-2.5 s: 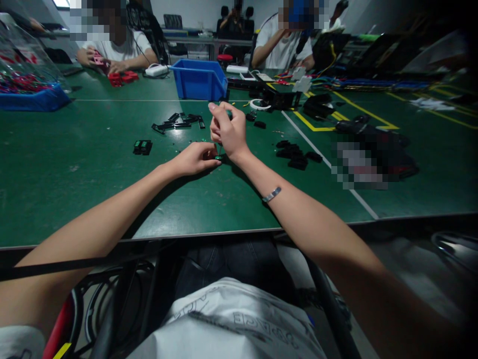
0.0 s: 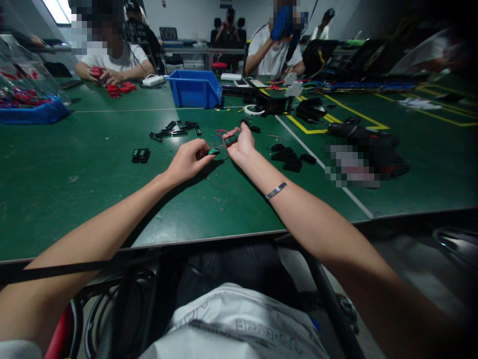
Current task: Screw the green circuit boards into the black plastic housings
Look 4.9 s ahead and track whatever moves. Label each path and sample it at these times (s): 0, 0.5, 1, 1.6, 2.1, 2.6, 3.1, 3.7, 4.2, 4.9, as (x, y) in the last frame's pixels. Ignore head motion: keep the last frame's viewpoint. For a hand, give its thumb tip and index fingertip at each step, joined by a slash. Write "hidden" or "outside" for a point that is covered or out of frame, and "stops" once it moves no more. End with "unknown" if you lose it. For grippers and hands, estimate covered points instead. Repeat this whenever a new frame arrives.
green-handled screwdriver: (229, 142) (229, 139) (230, 140) (227, 147) (235, 142) (226, 144) (233, 150) (241, 149) (236, 152) (235, 158)
black housing with green circuit board: (213, 152) (213, 152) (212, 153) (210, 157) (211, 152) (210, 155) (221, 168) (227, 168) (210, 150) (214, 153)
left hand: (214, 157)/(207, 157) (213, 158)/(208, 158) (212, 157)/(208, 157) (213, 159)/(208, 156) (214, 155)/(207, 157) (220, 161)/(204, 152) (233, 171)/(223, 164) (229, 173)/(231, 163) (213, 155)/(215, 145) (218, 158)/(222, 148)

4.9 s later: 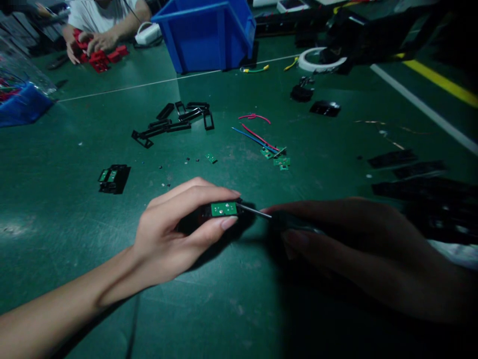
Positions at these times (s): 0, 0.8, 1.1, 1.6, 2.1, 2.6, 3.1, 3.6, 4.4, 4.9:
green-handled screwdriver: (281, 220) (279, 220) (279, 221) (281, 227) (277, 235) (278, 234) (284, 218) (281, 220) (281, 221) (278, 224)
black housing with green circuit board: (223, 209) (225, 208) (225, 208) (226, 218) (234, 230) (234, 229) (221, 205) (229, 207) (226, 206) (208, 211)
left hand: (236, 220)/(247, 200) (236, 221)/(242, 203) (235, 222)/(244, 200) (237, 232)/(250, 213) (247, 241)/(258, 229) (248, 243)/(259, 225) (234, 219)/(246, 191) (236, 227)/(250, 188) (249, 233)/(240, 188) (246, 230)/(210, 199)
right hand: (293, 245)/(258, 229) (288, 247)/(255, 218) (285, 247)/(255, 217) (289, 254)/(259, 230) (284, 257)/(253, 236) (285, 260)/(256, 235) (285, 247)/(264, 220) (286, 249)/(262, 223) (283, 252)/(262, 230) (284, 250)/(265, 233)

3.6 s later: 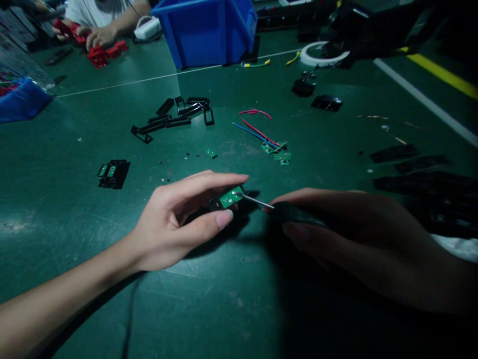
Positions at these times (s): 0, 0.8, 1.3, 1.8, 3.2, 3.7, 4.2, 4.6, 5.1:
green-handled screwdriver: (282, 211) (281, 213) (278, 216) (277, 219) (284, 233) (286, 238) (287, 244) (284, 249) (281, 261)
black housing with green circuit board: (229, 198) (226, 198) (207, 203) (202, 197) (222, 216) (223, 225) (223, 231) (224, 238) (230, 249)
left hand: (236, 218)/(251, 180) (249, 224)/(240, 180) (246, 222)/(210, 191) (250, 224)/(212, 195) (245, 236)/(253, 214) (245, 245)/(260, 224) (245, 252)/(258, 231) (244, 263)/(260, 242) (245, 266)/(264, 244)
right hand: (286, 241)/(262, 215) (283, 243)/(262, 222) (284, 242)/(265, 225) (282, 245)/(265, 232) (291, 252)/(301, 267) unknown

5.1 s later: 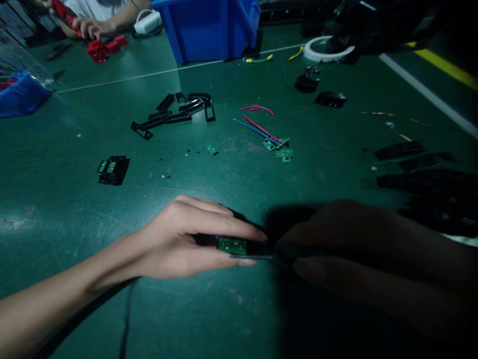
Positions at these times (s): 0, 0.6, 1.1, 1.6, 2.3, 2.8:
green-handled screwdriver: (284, 257) (294, 216) (290, 204) (276, 194) (269, 192) (269, 192)
black housing with green circuit board: (232, 245) (228, 217) (237, 230) (235, 227) (247, 245) (252, 251)
left hand: (246, 263)/(266, 240) (248, 233)/(251, 214) (251, 242)/(252, 233) (250, 241)/(252, 229) (255, 261)/(260, 241) (258, 265)/(253, 245)
right hand: (299, 268)/(316, 297) (295, 230)/(312, 258) (287, 233)/(277, 214) (288, 207)/(267, 186) (283, 254)/(270, 238) (277, 265)/(260, 248)

